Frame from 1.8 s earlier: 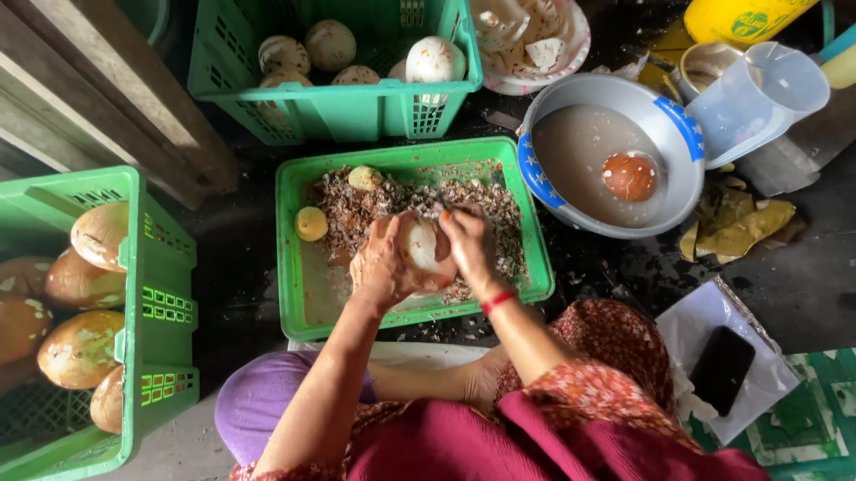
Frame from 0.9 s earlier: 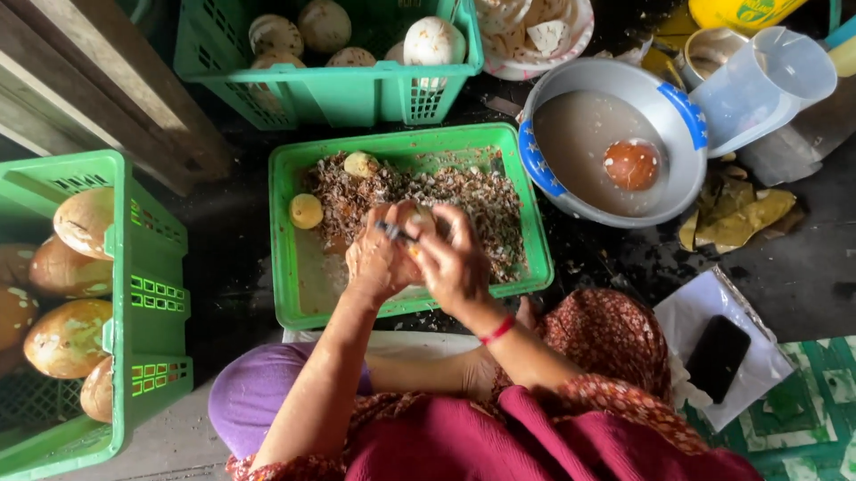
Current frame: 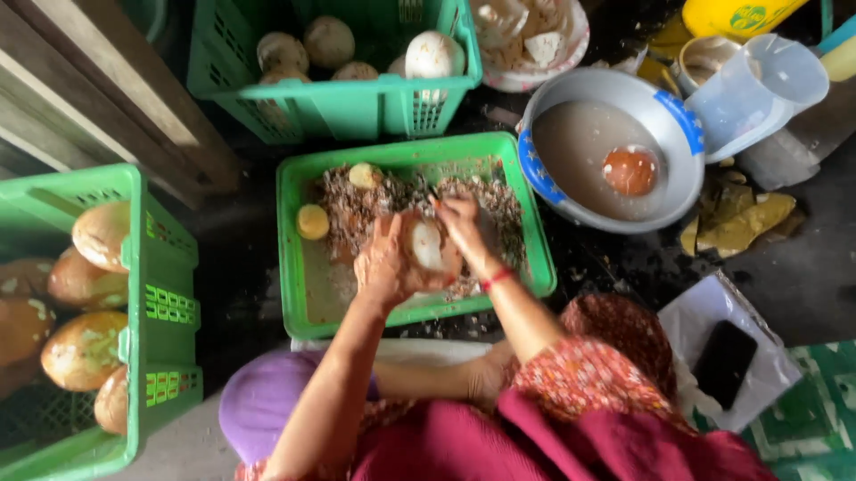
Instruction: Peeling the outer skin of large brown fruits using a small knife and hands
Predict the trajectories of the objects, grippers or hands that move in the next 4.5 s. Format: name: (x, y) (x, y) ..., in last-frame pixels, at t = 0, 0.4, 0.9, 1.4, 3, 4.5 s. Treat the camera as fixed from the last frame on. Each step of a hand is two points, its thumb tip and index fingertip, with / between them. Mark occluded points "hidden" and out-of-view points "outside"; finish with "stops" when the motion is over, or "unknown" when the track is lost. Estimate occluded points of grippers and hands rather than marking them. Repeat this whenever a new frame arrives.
small peeling knife: (433, 198) (423, 200) (427, 191) (420, 215) (399, 208) (423, 198)
left hand: (452, 288)/(412, 214) (455, 289)/(414, 219) (448, 299)/(422, 223) (449, 295)/(415, 221) (440, 276)/(408, 218) (441, 277)/(391, 228)
right hand: (434, 211)/(434, 218) (424, 209)/(424, 219) (431, 208)/(424, 214) (432, 224)/(426, 226) (418, 229)/(421, 234) (422, 215)/(422, 222)

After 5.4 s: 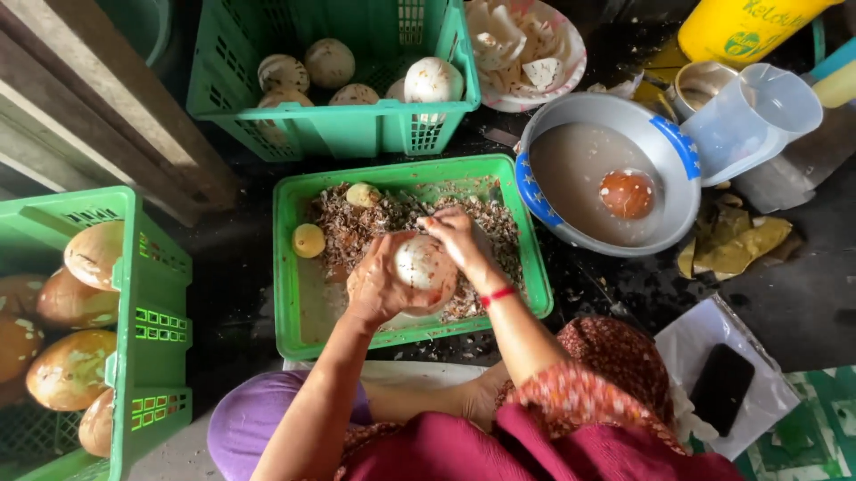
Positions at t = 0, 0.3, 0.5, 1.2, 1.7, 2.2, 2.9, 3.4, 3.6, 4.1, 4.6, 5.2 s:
partly peeled coconut: (420, 270) (409, 256) (411, 264) (423, 262) (418, 261) (420, 251) (426, 266) (420, 262) stops
small peeling knife: (415, 218) (387, 208) (386, 212) (465, 222) (439, 215) (429, 232) (456, 206) (427, 214) (433, 214) (431, 199) (424, 211) (421, 196)
left hand: (442, 293)/(409, 232) (437, 287)/(407, 223) (438, 284)/(404, 221) (426, 292)/(405, 221) (438, 278)/(410, 220) (438, 279)/(422, 221) (436, 280)/(418, 224) stops
right hand: (416, 219)/(420, 227) (415, 226)/(414, 231) (409, 225)/(414, 232) (453, 256)/(455, 232) (434, 229)/(432, 235) (443, 254)/(440, 245) (454, 222)/(450, 226) (433, 222)/(431, 230) (434, 233)/(433, 231) (435, 213)/(435, 210) (423, 224)/(425, 234) (425, 215)/(422, 226)

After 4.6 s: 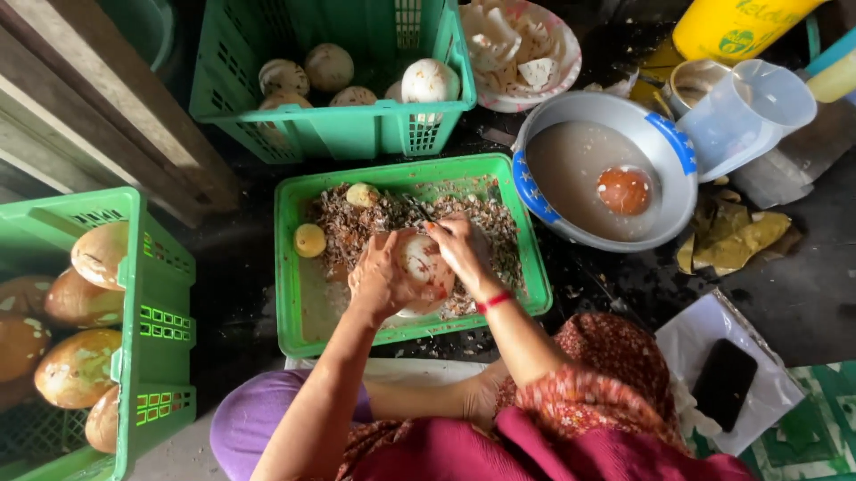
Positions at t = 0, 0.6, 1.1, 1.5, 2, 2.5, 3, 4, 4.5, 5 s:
small peeling knife: (421, 219) (418, 205) (416, 219) (405, 218) (369, 226) (420, 201) (414, 209) (439, 236) (444, 200) (434, 215)
left hand: (430, 297)/(409, 227) (438, 303)/(410, 229) (438, 301)/(408, 230) (436, 292)/(402, 228) (431, 286)/(401, 234) (440, 291)/(406, 221) (432, 290)/(403, 225) (428, 295)/(408, 225) (442, 297)/(408, 225) (438, 284)/(377, 266)
right hand: (420, 231)/(423, 242) (422, 223)/(420, 234) (421, 226)/(419, 238) (410, 225)/(413, 231) (397, 236)/(401, 238) (426, 221)/(423, 229) (416, 228)/(416, 237) (438, 245)/(431, 230) (444, 222)/(434, 222) (440, 231)/(432, 232)

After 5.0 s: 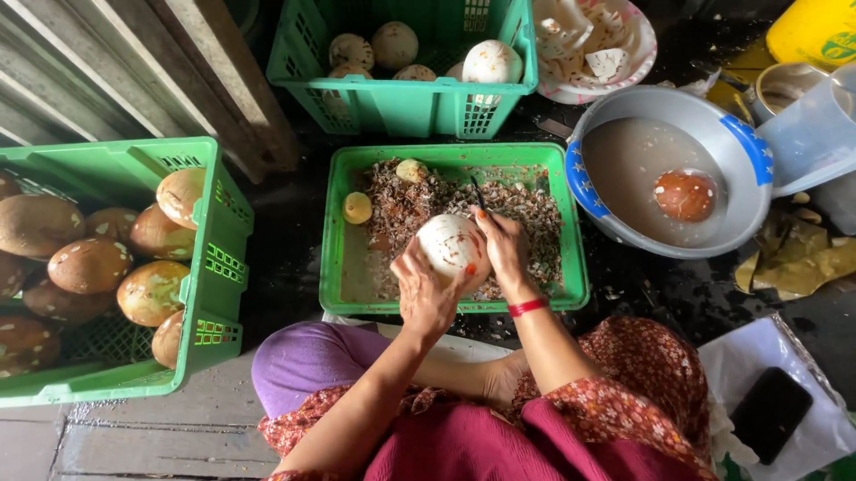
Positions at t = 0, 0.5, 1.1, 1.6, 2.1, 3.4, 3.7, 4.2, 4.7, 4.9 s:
partly peeled coconut: (451, 254) (438, 254) (439, 251) (432, 255) (439, 251) (436, 245) (437, 240) (443, 244) (430, 245) (442, 237)
small peeling knife: (477, 195) (490, 233) (486, 243) (466, 210) (469, 205) (449, 205) (443, 191) (456, 200) (409, 209) (441, 185)
left hand: (474, 262)/(416, 240) (461, 274)/(414, 212) (460, 271)/(415, 208) (446, 280)/(416, 198) (459, 282)/(431, 210) (457, 270)/(429, 206) (458, 275)/(430, 208) (459, 277)/(435, 202) (456, 269)/(431, 212) (462, 275)/(435, 210)
right hand: (481, 212)/(472, 212) (480, 245)/(474, 246) (484, 243)/(478, 258) (470, 225)/(466, 236) (469, 219)/(460, 225) (446, 210)/(447, 216) (441, 207)/(450, 213) (464, 201)/(458, 202) (436, 215)/(440, 220) (445, 205)/(449, 206)

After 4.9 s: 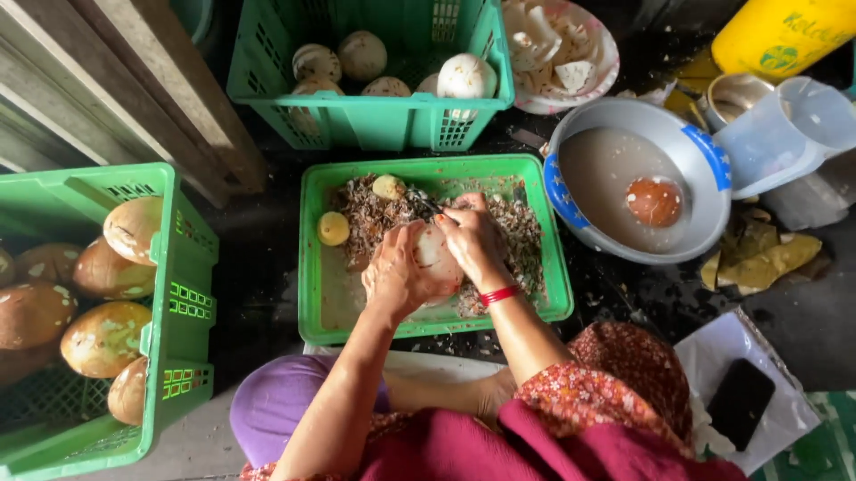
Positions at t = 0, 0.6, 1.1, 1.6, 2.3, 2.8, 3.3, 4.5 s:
small peeling knife: (428, 207) (463, 220) (417, 225) (436, 225) (466, 208) (424, 217) (450, 216) (418, 201)
left hand: (453, 299)/(422, 232) (444, 283)/(380, 226) (441, 292)/(405, 220) (447, 296)/(411, 228) (441, 317)/(414, 238) (443, 306)/(419, 232) (450, 276)/(390, 224) (443, 292)/(410, 221)
right hand: (433, 227)/(436, 228) (464, 229)/(454, 237) (437, 249)/(431, 241) (435, 226)/(434, 230) (464, 223)/(458, 229) (438, 234)/(430, 231) (453, 225)/(450, 242) (425, 218)/(422, 225)

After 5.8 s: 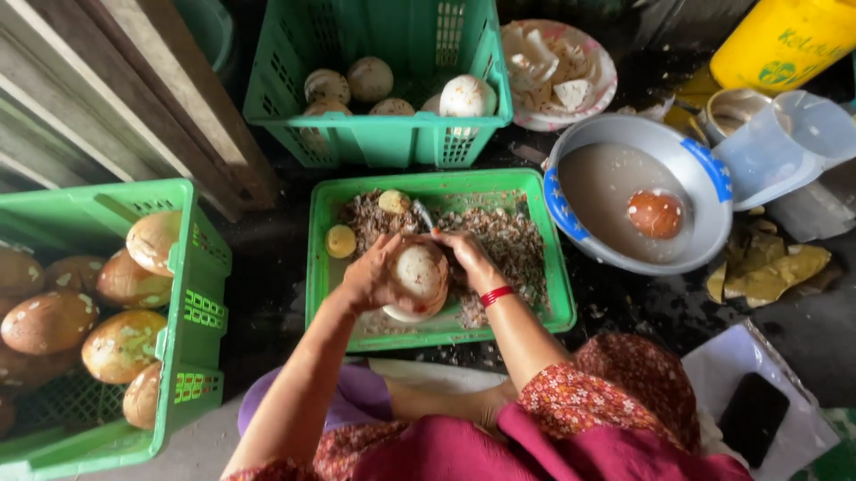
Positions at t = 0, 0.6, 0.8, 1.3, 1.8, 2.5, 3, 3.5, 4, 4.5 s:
small peeling knife: (424, 216) (418, 225) (414, 238) (415, 213) (455, 280) (485, 269) (486, 265) (484, 255) (474, 240) (409, 243)
left hand: (424, 309)/(410, 240) (424, 300)/(406, 236) (431, 297)/(407, 232) (434, 305)/(413, 236) (447, 307)/(414, 240) (439, 300)/(408, 234) (445, 304)/(407, 236) (447, 302)/(407, 237) (440, 301)/(412, 236) (447, 303)/(418, 240)
right hand: (428, 227)/(427, 239) (420, 238)/(418, 239) (415, 241)/(410, 248) (419, 230)/(418, 241) (451, 256)/(449, 280) (504, 278)/(498, 286) (506, 275)/(505, 285) (491, 269)/(496, 276) (480, 256)/(481, 252) (430, 258)/(425, 258)

